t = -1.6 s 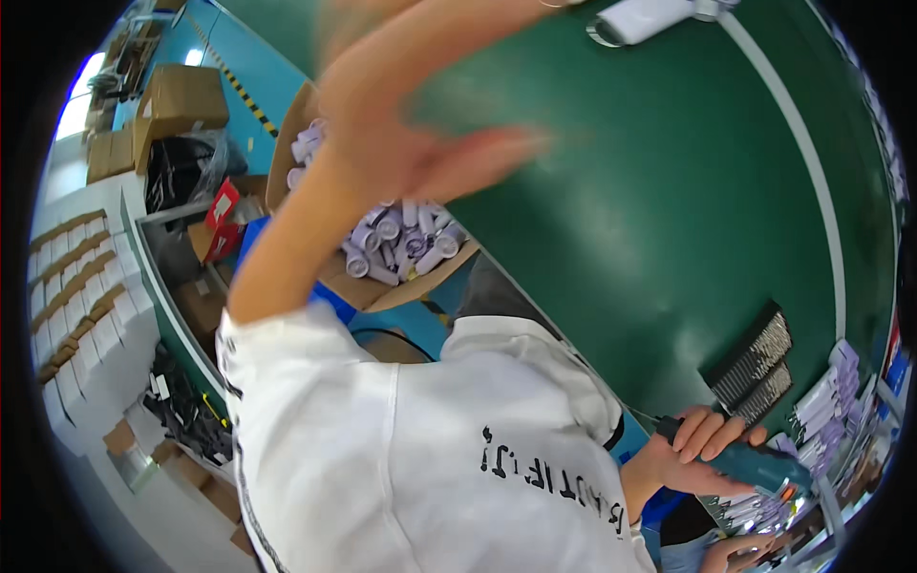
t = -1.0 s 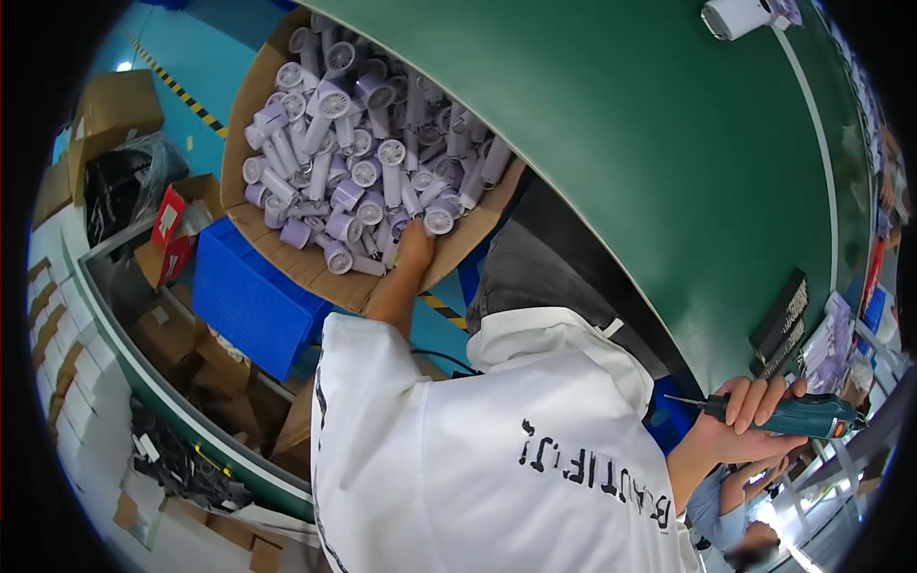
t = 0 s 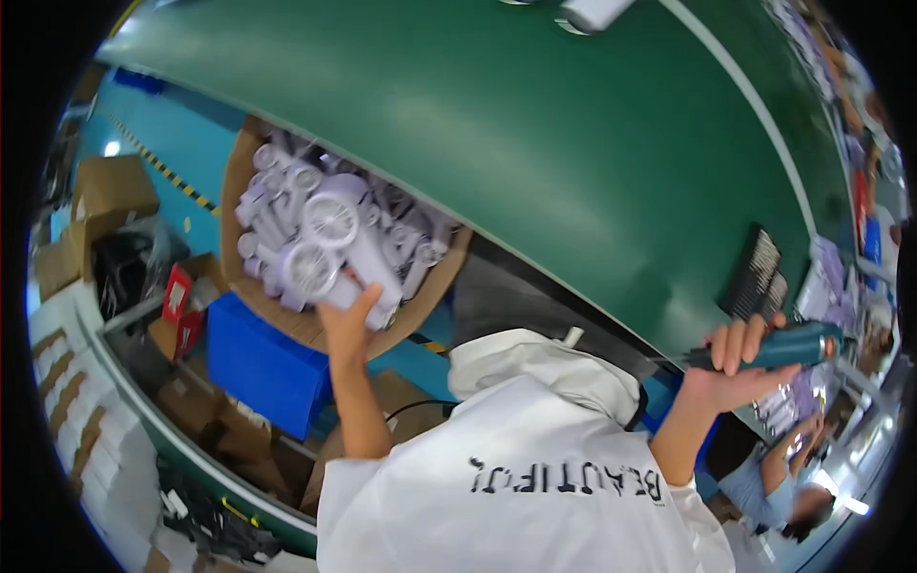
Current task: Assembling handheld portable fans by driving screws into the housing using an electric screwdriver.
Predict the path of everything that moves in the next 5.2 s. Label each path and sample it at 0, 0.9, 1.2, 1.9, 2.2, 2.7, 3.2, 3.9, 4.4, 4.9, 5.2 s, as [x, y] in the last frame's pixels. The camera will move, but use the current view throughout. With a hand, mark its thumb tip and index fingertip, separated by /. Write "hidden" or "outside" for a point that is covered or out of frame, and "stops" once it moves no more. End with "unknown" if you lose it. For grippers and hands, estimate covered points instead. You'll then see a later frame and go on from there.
teal electric screwdriver: [774, 347] [710, 245] [749, 300] [820, 343] [828, 339] [834, 350] [833, 352] [828, 346] [824, 344] [810, 393] [811, 400]
white and lilac handheld fan: [327, 282] [668, 181] [713, 190] [720, 194] stops
white and lilac handheld fan: [352, 241] [707, 237] [736, 226] stops
left hand: [381, 289]/[350, 265] [690, 184]/[651, 194] [674, 306]/[713, 246] [677, 305]/[709, 237] [702, 311]/[726, 260] [721, 310]/[737, 298] [709, 310]/[724, 304] [700, 314]/[716, 306] [697, 319]/[708, 306] [704, 296]/[712, 292] [699, 297]/[729, 293]
right hand: [799, 363]/[779, 313] [692, 278]/[691, 259] [741, 330]/[737, 291] [815, 392]/[833, 305] [834, 382]/[843, 315] [850, 378]/[852, 330] [847, 384]/[848, 329] [844, 377]/[844, 319] [839, 377]/[839, 314] [821, 411]/[833, 387] [818, 425]/[834, 398]

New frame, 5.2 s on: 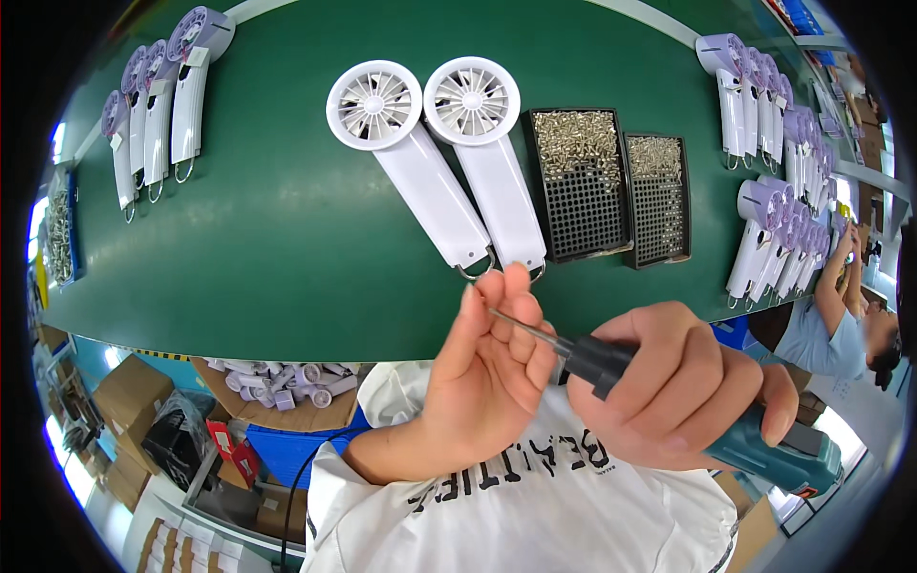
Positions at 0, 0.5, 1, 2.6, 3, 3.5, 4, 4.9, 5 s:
teal electric screwdriver: [724, 423] [718, 414] [668, 395] [696, 372] [710, 369] [710, 377] [707, 371] [710, 388] [767, 398]
left hand: [461, 300]/[489, 279] [463, 300]/[489, 285] [435, 331]/[414, 295] [477, 334]/[461, 316] [494, 332]/[488, 324] [519, 342]/[511, 323] [481, 288]/[472, 245] [492, 248]/[469, 216] [483, 253]/[447, 223]
right hand: [753, 461]/[779, 428] [766, 443]/[761, 416] [654, 408]/[670, 340] [749, 407]/[702, 336] [770, 401]/[720, 333] [738, 405]/[687, 352] [736, 458]/[695, 318] [728, 448]/[696, 342] [783, 454]/[779, 329]

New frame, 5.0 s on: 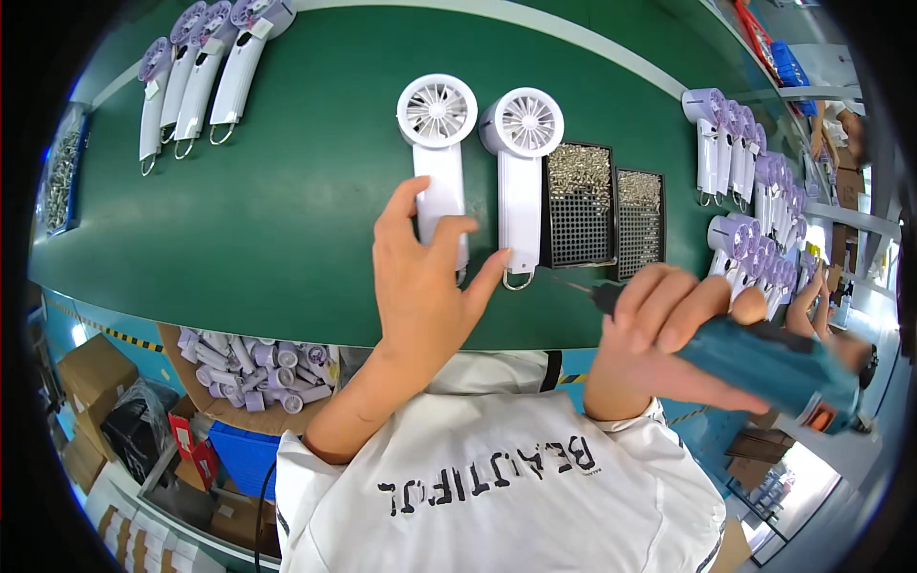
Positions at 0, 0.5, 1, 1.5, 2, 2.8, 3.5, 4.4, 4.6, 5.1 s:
teal electric screwdriver: [738, 358] [695, 250] [734, 273] [522, 238] [724, 263] [778, 287] [754, 238] [761, 246] [752, 233] [749, 223]
white and lilac handheld fan: [438, 165] [425, 147] [470, 210] [472, 212] [505, 202] stops
white and lilac handheld fan: [520, 175] [505, 154] [432, 183] [410, 212] [440, 187] stops
left hand: [492, 255]/[467, 223] [493, 219]/[448, 184] [413, 203]/[449, 202] [403, 239]/[424, 207] [435, 242]/[398, 193] [469, 266]/[457, 186] [464, 292]/[458, 240] [471, 299]/[463, 246] stops
right hand: [759, 415]/[739, 293] [725, 274]/[652, 225] [752, 292]/[703, 245] [484, 289]/[503, 261] [669, 270]/[676, 251] [785, 330]/[762, 241] [784, 297]/[764, 191] [778, 304]/[765, 199] [780, 284]/[763, 196] [779, 264]/[754, 194]

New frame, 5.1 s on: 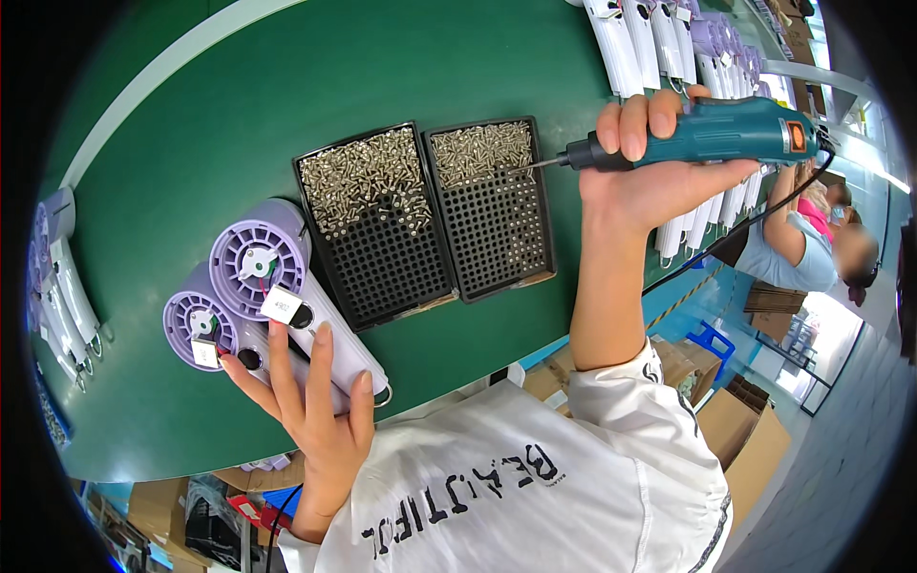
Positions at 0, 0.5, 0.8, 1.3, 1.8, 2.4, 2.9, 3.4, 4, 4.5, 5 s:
teal electric screwdriver: [702, 136] [735, 212] [791, 300] [497, 557] [396, 468] [492, 511] [757, 242] [729, 204] [812, 278] outside outside
left hand: [359, 375]/[322, 331] [371, 378]/[338, 334] [376, 374]/[344, 330] [387, 368]/[365, 324] [394, 368]/[372, 322] [394, 363]/[364, 319] [370, 373]/[335, 330] [367, 376]/[330, 332] [377, 373]/[342, 329] [392, 366]/[365, 320] [396, 363]/[369, 319]
right hand: [761, 188]/[703, 91] [755, 321]/[698, 123] [829, 400]/[864, 246] outside [607, 570]/[209, 369] [634, 546]/[330, 493] [780, 321]/[761, 163] [764, 284]/[724, 126] [840, 370]/[861, 213] unknown

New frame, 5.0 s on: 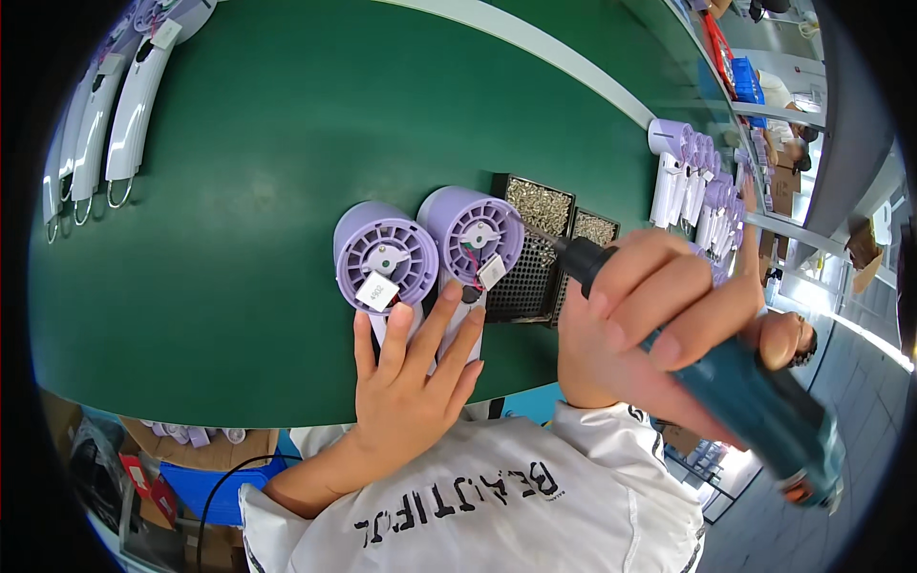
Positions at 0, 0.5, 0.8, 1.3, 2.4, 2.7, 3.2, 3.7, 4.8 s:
teal electric screwdriver: [716, 375] [714, 305] [705, 197] [724, 215] [720, 300] [716, 295] [735, 325] [703, 446] [659, 460]
white and lilac handheld fan: [467, 275] [467, 275] [467, 275] [467, 275] [465, 332] [451, 340] [454, 340] [471, 329] [470, 317]
left hand: [468, 362]/[473, 317] [473, 364]/[478, 317] [479, 362]/[484, 314] [484, 389]/[465, 321] [475, 359]/[395, 285] [469, 369]/[386, 301] [460, 375]/[378, 307] [482, 374]/[415, 296] [484, 373]/[418, 300]
right hand: [752, 465]/[790, 342] [747, 393]/[730, 228] [759, 327]/[688, 112] [728, 326]/[590, 117] [724, 341]/[720, 253] [718, 347]/[711, 255] [738, 377]/[754, 285] [745, 477]/[744, 438] [623, 443]/[603, 409]

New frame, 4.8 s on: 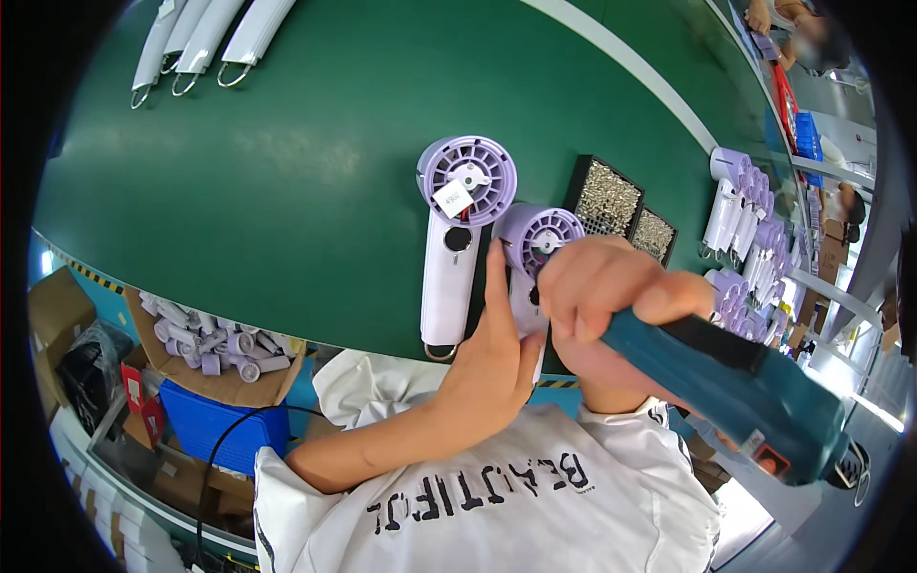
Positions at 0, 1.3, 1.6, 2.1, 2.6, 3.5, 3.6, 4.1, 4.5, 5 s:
teal electric screwdriver: [716, 375] [755, 310] [755, 312] [755, 296] [755, 311] [771, 370] [746, 402] [714, 411] [666, 400] [672, 404]
white and lilac handheld fan: [533, 269] [557, 192] stops
white and lilac handheld fan: [457, 233] [443, 304] [444, 309] [446, 310] [449, 311] [474, 318] [490, 316] [497, 315] stops
left hand: [532, 333]/[488, 245] [468, 297]/[451, 211] [467, 299]/[452, 217] unknown
right hand: [680, 364]/[668, 303] [758, 360]/[761, 266] [752, 367]/[759, 265] [764, 345]/[760, 260] [756, 362]/[760, 263] [765, 420]/[802, 331] [759, 464]/[799, 368] [725, 493]/[762, 363] [657, 478]/[678, 340] [637, 414]/[658, 354]

